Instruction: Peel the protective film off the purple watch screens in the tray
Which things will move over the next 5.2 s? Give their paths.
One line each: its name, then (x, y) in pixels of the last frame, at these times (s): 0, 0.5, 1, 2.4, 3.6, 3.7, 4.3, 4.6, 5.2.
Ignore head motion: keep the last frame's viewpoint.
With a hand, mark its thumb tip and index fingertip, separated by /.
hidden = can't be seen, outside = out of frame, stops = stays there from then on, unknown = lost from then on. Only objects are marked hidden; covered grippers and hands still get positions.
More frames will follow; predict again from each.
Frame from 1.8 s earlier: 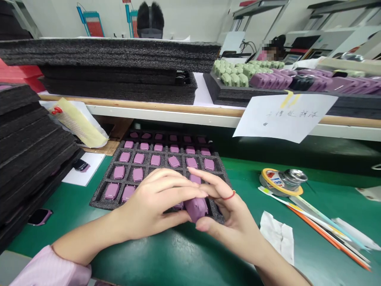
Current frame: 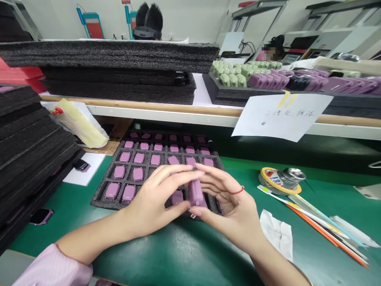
purple smartwatch body: (196, 193) (193, 190) (189, 195) (196, 199) (198, 205) (198, 207) (197, 205) (195, 201) (194, 201)
clear protective screen film: hidden hidden hidden (198, 198) (196, 203) (201, 203) (235, 173) (203, 211) (195, 202)
left hand: (189, 199)/(202, 176) (200, 224)/(191, 158) (197, 211)/(194, 182) (194, 197)/(208, 191) (190, 190)/(200, 210) (189, 189)/(207, 207) (184, 187)/(216, 200) (182, 184)/(209, 197) (183, 185)/(207, 200)
right hand: (188, 207)/(197, 167) (190, 198)/(193, 171) (189, 211)/(190, 178) (194, 197)/(198, 174) (199, 207)/(202, 212) (214, 200)/(219, 206) (255, 189)/(262, 188) (206, 223)/(202, 223) (238, 231)/(207, 220)

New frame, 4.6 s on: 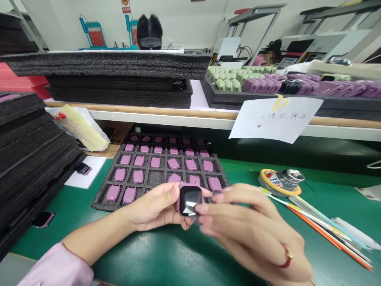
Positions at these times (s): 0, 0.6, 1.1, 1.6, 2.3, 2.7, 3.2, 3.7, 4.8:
purple smartwatch body: (190, 199) (189, 200) (172, 183) (156, 180) (152, 179) stops
purple smartwatch body: (138, 176) (138, 176) (138, 176) (140, 175) (141, 175) (177, 191) (190, 204) (190, 205) (188, 202)
clear protective screen film: (201, 211) (192, 202) (179, 183) hidden hidden hidden hidden hidden hidden
left hand: (180, 185)/(206, 198) (181, 186)/(205, 200) (181, 172)/(183, 178) (162, 174)/(155, 173) (141, 182)/(138, 176) (185, 193)/(182, 192) (193, 209)/(195, 196) (197, 218)/(197, 192) (198, 216)/(198, 207)
right hand: (203, 223)/(199, 222) (233, 230)/(203, 219) (209, 205)/(201, 203) (196, 189)/(193, 191) (186, 208)/(179, 197) (178, 208)/(179, 171) (179, 215)/(184, 186) (199, 219)/(197, 168) (188, 207)/(197, 181)

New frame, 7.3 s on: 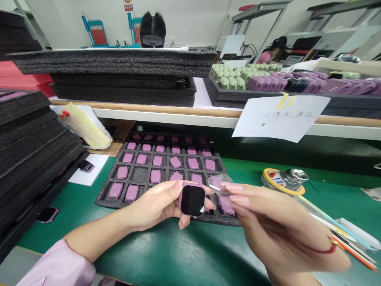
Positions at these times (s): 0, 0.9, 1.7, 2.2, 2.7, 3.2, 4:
purple smartwatch body: (192, 199) (192, 206) (186, 206) (180, 207) (139, 177) stops
purple smartwatch body: (122, 172) (122, 172) (122, 172) (122, 172) (124, 173) (124, 173) (198, 207)
left hand: (187, 181)/(211, 193) (196, 193)/(195, 196) (183, 184)/(182, 193) (192, 189)/(181, 193) (140, 167)/(142, 168) (126, 171)/(123, 167) (200, 201)/(197, 216)
right hand: (225, 200)/(232, 195) (184, 217)/(187, 186) (184, 220)/(191, 189) (181, 215)/(184, 189) (190, 201)/(184, 196) (181, 199)/(179, 205) (184, 214)/(189, 180)

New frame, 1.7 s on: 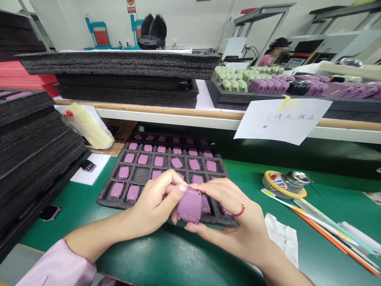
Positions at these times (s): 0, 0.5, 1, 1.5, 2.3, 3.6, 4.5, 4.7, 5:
purple smartwatch body: (190, 205) (185, 206) (142, 177) stops
purple smartwatch body: (124, 172) (124, 172) (125, 172) (126, 173) (201, 205) (200, 210) (194, 200) (187, 199) (159, 184)
left hand: (186, 184)/(184, 193) (195, 189)/(183, 193) (142, 167)/(143, 168) (127, 171)/(124, 167) (203, 201)/(199, 216) (191, 207)/(210, 200) (206, 229)/(200, 175) (201, 213)/(199, 192) (165, 189)/(165, 176)
right hand: (186, 220)/(194, 189) (183, 215)/(187, 190) (192, 202)/(186, 196) (182, 199)/(180, 205) (186, 214)/(191, 180) (193, 222)/(201, 167) (194, 207)/(206, 175) (186, 211)/(188, 179) (209, 200)/(213, 164)

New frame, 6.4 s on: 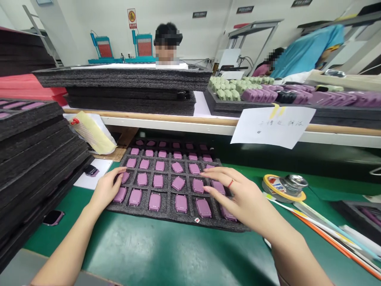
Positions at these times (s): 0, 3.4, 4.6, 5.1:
left hand: (124, 174)/(127, 169) outside unknown
right hand: (207, 185)/(202, 176) (31, 246)/(51, 239) (327, 229)/(314, 221) unknown

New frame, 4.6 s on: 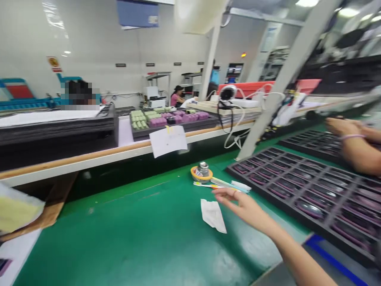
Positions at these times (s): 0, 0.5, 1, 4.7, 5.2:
black foam tray of face-up purple watches: (310, 189) (312, 183) (313, 179) (133, 238) (131, 239)

